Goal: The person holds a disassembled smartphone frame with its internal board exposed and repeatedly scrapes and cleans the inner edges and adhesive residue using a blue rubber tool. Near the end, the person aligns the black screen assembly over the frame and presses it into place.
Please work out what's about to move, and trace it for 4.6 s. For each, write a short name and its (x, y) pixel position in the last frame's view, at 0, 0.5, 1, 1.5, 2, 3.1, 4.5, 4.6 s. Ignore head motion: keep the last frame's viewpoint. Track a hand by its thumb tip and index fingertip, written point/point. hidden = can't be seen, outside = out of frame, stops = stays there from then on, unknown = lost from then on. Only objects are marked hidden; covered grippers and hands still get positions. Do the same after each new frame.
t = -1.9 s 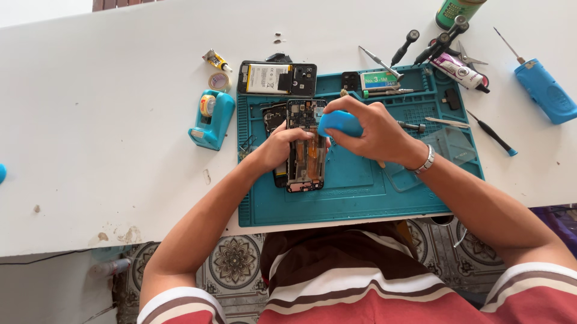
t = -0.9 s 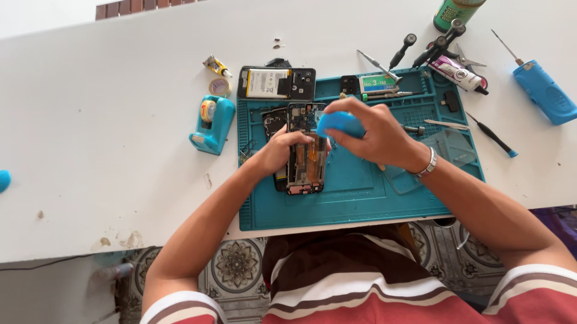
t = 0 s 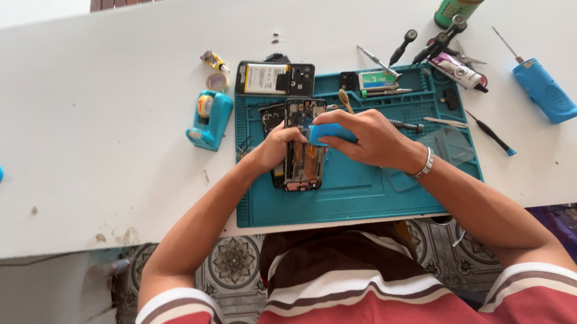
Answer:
blue rubber scraping tool: (332, 134) (330, 140) (328, 144) (321, 161) (322, 164) (317, 169) (322, 158) (318, 165)
left hand: (296, 136)/(302, 141) (294, 136)/(301, 141) (298, 135)/(303, 141) (297, 135)/(303, 141) (299, 135)/(319, 129) (302, 136)/(323, 125) (301, 135)/(306, 142) (300, 137)/(306, 142)
right hand: (321, 148)/(312, 126) (320, 156)/(308, 137) (320, 159)/(309, 138) (316, 170)/(304, 153) (318, 174)/(305, 156) (316, 181)/(301, 165) (317, 171)/(303, 153) (316, 174)/(303, 156)

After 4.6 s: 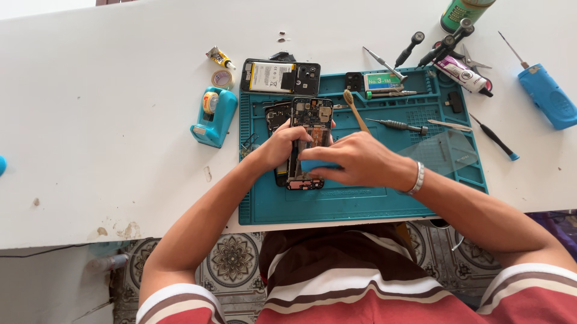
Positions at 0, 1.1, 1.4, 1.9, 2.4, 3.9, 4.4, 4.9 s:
blue rubber scraping tool: (320, 165) (325, 161) (323, 162) (329, 151) (328, 149) (336, 131) stops
right hand: (318, 174)/(306, 156) (320, 170)/(308, 151) (318, 172)/(308, 151) (320, 167)/(309, 148) (320, 160)/(312, 140) (326, 146)/(319, 121) stops

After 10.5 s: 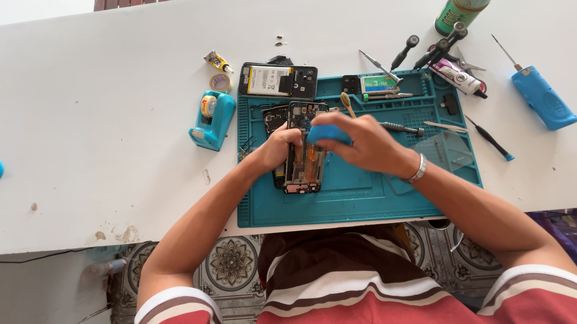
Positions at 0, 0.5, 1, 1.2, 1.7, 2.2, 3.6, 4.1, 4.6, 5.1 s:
blue rubber scraping tool: (328, 134) (327, 139) (331, 137) (333, 135) (332, 134) (336, 131) (330, 134) (323, 168) (324, 166) (323, 177)
left hand: (297, 136)/(298, 144) (297, 136)/(297, 145) (297, 139)/(296, 146) (297, 137)/(297, 143) (297, 135)/(297, 143) (297, 136)/(301, 139) (298, 136)/(299, 144) (299, 143)/(316, 143) (304, 144)/(329, 136) (303, 144)/(308, 152)
right hand: (319, 148)/(312, 125) (319, 151)/(310, 128) (320, 150)/(315, 127) (321, 149)/(316, 126) (321, 148)/(316, 122) (323, 146)/(317, 121) (318, 148)/(312, 125) (318, 177)/(307, 159) (319, 178)/(308, 162) (322, 186)/(309, 167)

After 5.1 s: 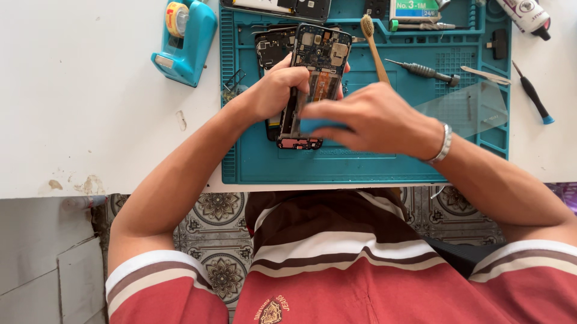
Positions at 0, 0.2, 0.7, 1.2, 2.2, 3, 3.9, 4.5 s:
blue rubber scraping tool: (323, 125) (328, 115) (320, 125) (329, 105) (330, 112) (324, 125) stops
left hand: (301, 82)/(307, 92) (304, 80)/(309, 88) (298, 84)/(333, 71) (300, 83)/(327, 77) (302, 82)/(330, 72) (298, 84)/(321, 81) (298, 84)/(307, 89) (297, 87)/(299, 92)
right hand: (321, 135)/(308, 112) (319, 129)/(307, 105) (315, 136)/(303, 114) (318, 123)/(308, 98) (318, 129)/(309, 107) (317, 133)/(306, 113) (321, 141)/(304, 123) (320, 141)/(305, 124)

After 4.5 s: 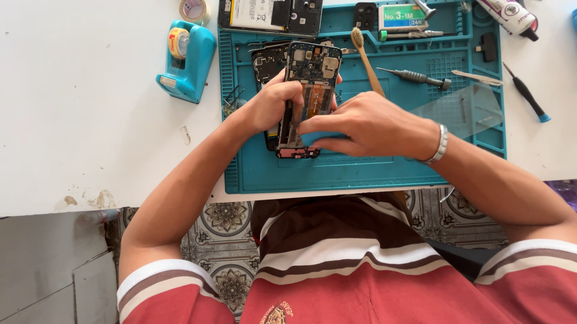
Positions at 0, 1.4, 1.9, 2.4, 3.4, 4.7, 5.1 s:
smartphone frame with exposed board: (307, 100) (307, 100) (310, 101) (308, 101) (303, 88) (297, 85) (299, 86)
blue rubber scraping tool: (323, 138) (325, 135) (330, 133) (328, 127) (328, 112) (329, 105) (327, 112)
left hand: (297, 98)/(299, 102) (296, 96)/(305, 98) (299, 96)/(330, 79) (298, 97)/(325, 81) (294, 85)/(327, 61) (293, 93)/(323, 53) (293, 94)/(325, 54)
right hand: (320, 149)/(304, 133) (321, 149)/(305, 131) (326, 148)/(306, 131) (321, 145)/(303, 123) (320, 128)/(309, 107) (321, 122)/(329, 102) (318, 124)/(326, 102)

